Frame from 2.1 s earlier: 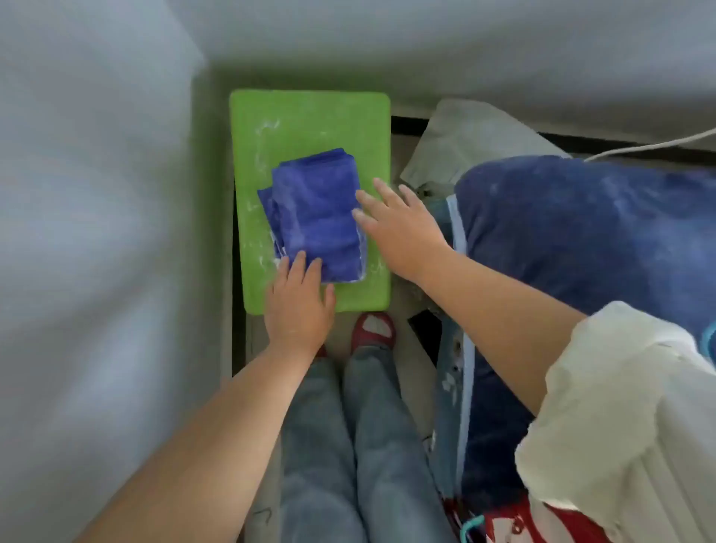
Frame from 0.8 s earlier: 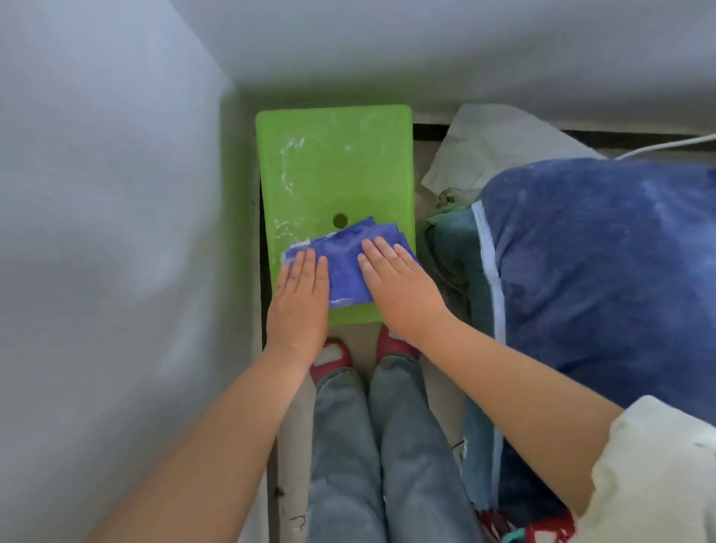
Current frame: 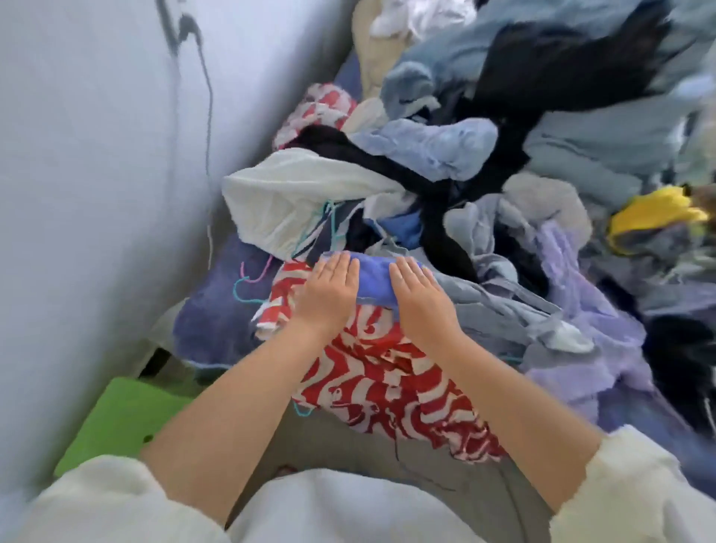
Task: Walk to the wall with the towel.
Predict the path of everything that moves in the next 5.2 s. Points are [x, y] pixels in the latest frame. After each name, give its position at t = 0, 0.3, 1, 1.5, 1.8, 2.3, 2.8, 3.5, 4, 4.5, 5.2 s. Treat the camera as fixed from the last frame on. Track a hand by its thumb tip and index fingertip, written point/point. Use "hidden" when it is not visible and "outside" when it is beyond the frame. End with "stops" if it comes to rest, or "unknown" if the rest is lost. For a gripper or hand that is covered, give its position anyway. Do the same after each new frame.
blue towel: [375, 280] [670, 348] outside outside outside outside outside outside outside outside [699, 109]
left hand: [335, 292]/[330, 287] [618, 333]/[595, 318] outside outside outside outside outside outside outside outside [689, 116]/[680, 110]
right hand: [413, 332]/[404, 288] [645, 409]/[663, 370] outside outside outside outside outside outside outside outside [702, 113]/[692, 109]

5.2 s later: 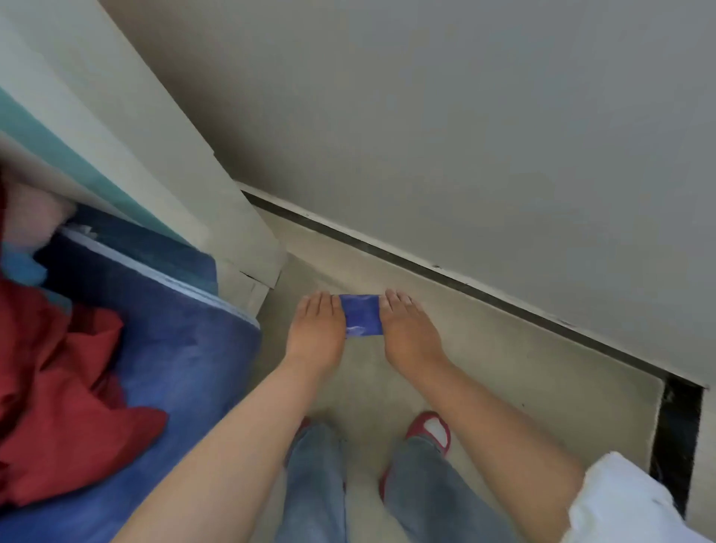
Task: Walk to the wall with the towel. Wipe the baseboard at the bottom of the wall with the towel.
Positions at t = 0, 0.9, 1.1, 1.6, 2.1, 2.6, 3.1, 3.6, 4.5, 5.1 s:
blue towel: [361, 315] [348, 299] [346, 298] [317, 272] [324, 280] [337, 275] [365, 284] [355, 283] [353, 292] [356, 285]
left hand: [337, 326]/[331, 287] [342, 297]/[342, 280] [338, 295]/[340, 276] [290, 310]/[294, 283] [312, 288]/[306, 268] [327, 268]/[328, 249] [349, 286]/[356, 270] [338, 286]/[339, 278] [351, 304]/[345, 300] [362, 289]/[354, 267]
right hand: [392, 318]/[381, 280] [354, 308]/[350, 287] [355, 317]/[349, 289] [338, 275]/[329, 261] [340, 285]/[332, 264] [353, 297]/[344, 273] [392, 292]/[385, 280] [364, 289]/[356, 276] [371, 296]/[361, 290] [386, 304]/[375, 288]

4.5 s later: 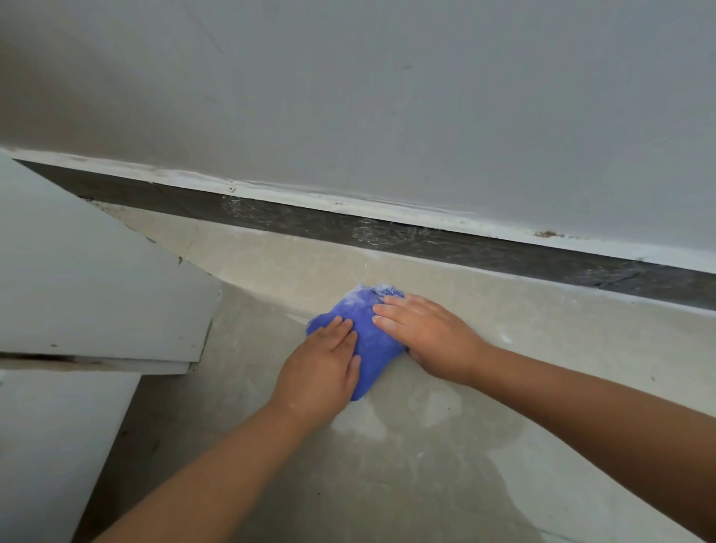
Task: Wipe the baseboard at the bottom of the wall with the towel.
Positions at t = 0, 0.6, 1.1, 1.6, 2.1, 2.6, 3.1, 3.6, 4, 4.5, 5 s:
blue towel: [361, 335] [366, 318] [293, 270] [229, 237] [251, 252] [283, 249] [292, 246] [251, 250] [250, 245] [311, 261] [346, 262]
left hand: [362, 364]/[349, 356] [381, 322]/[354, 280] [284, 278]/[277, 266] [217, 231]/[220, 237] [246, 254]/[231, 242] [282, 242]/[258, 223] [288, 236]/[268, 223] [244, 240]/[225, 233] [256, 239]/[237, 204] [319, 273]/[319, 268] [351, 273]/[350, 270]
right hand: [406, 335]/[379, 326] [442, 347]/[409, 316] [410, 305]/[399, 292] [346, 325]/[356, 307] [346, 319]/[354, 298] [347, 318]/[354, 297] [349, 319]/[355, 301] [352, 318]/[357, 300] [351, 318]/[357, 297] [366, 320]/[371, 303] [402, 331]/[404, 310]

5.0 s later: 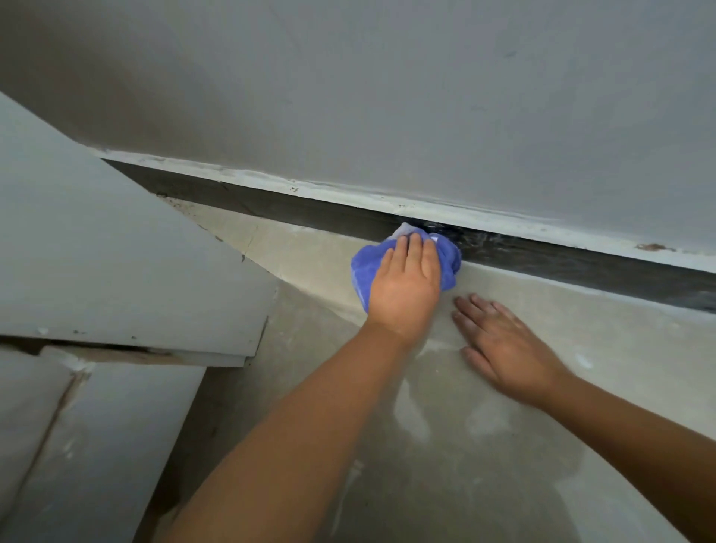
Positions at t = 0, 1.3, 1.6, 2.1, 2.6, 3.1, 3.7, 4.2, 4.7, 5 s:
blue towel: [405, 268] [325, 246] [423, 260] [420, 286] [469, 286] [449, 283] [453, 296] [438, 291] [508, 254] [594, 283]
left hand: [411, 281]/[408, 276] [331, 251]/[325, 207] [429, 257]/[412, 207] [415, 342]/[423, 304] [472, 311]/[466, 300] [463, 303]/[454, 291] [365, 339]/[350, 324] [351, 329]/[332, 319] [364, 336]/[340, 313] [365, 344]/[344, 330]
right hand: [462, 345]/[464, 321] [467, 332]/[467, 316] [480, 361]/[473, 324] [529, 381]/[520, 351] [545, 389]/[534, 346] [545, 392]/[535, 355] [489, 380]/[447, 313] [443, 339]/[428, 322] [531, 340]/[503, 299] [578, 326]/[564, 301]

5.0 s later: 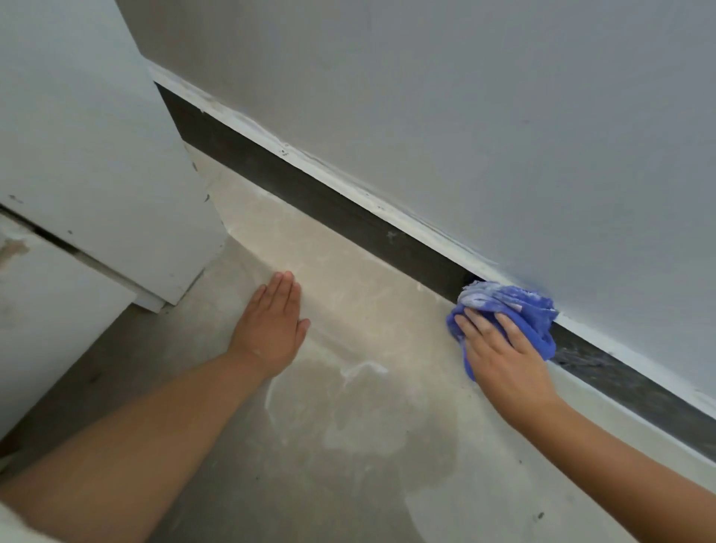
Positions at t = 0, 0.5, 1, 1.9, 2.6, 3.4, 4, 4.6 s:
blue towel: [505, 321] [466, 303] [400, 253] [424, 280] [524, 343] [450, 307] [552, 355] [437, 297]
left hand: [303, 323]/[281, 306] [304, 328]/[281, 320] [309, 316]/[285, 315] [304, 330]/[284, 309] [359, 342]/[355, 305] [323, 338]/[305, 315] [359, 317]/[344, 292] [354, 338]/[336, 316]
right hand: [485, 351]/[479, 330] [474, 323]/[449, 296] [399, 297]/[385, 277] [384, 290]/[377, 253] [517, 362]/[508, 335] [445, 336]/[436, 312] [536, 362]/[535, 345] [408, 323]/[407, 311]

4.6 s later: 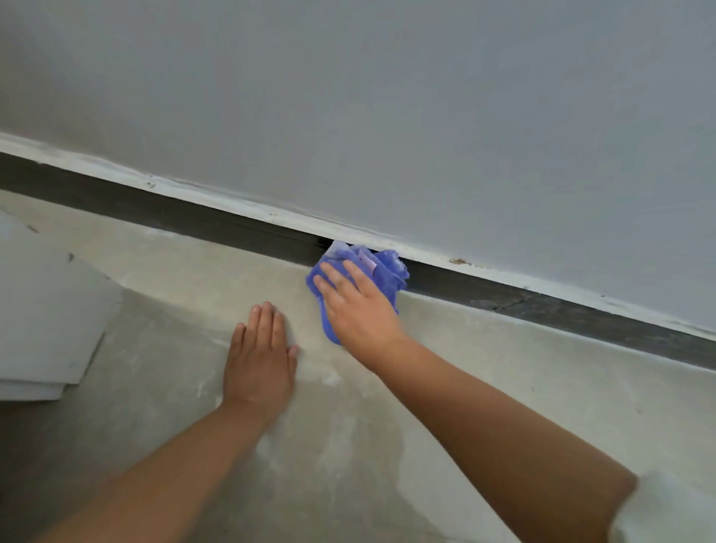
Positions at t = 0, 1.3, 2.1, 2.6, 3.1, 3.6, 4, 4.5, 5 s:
blue towel: [358, 284] [419, 298] [496, 323] [482, 314] [516, 349] [570, 351] [480, 311] [577, 352] [454, 308]
left hand: [289, 351]/[268, 334] [353, 355]/[333, 340] [361, 329]/[342, 306] [406, 330]/[383, 312] [389, 377]/[366, 352] [383, 372]/[359, 345] [380, 366]/[355, 337] [407, 358]/[369, 343] [359, 370]/[334, 349]
right hand: [335, 319]/[336, 307] [407, 341]/[396, 302] [478, 340]/[479, 326] [468, 361]/[463, 330] [501, 403]/[497, 367] [545, 380]/[539, 334] [452, 342]/[455, 308] [564, 381]/[564, 358] [423, 339]/[421, 295]

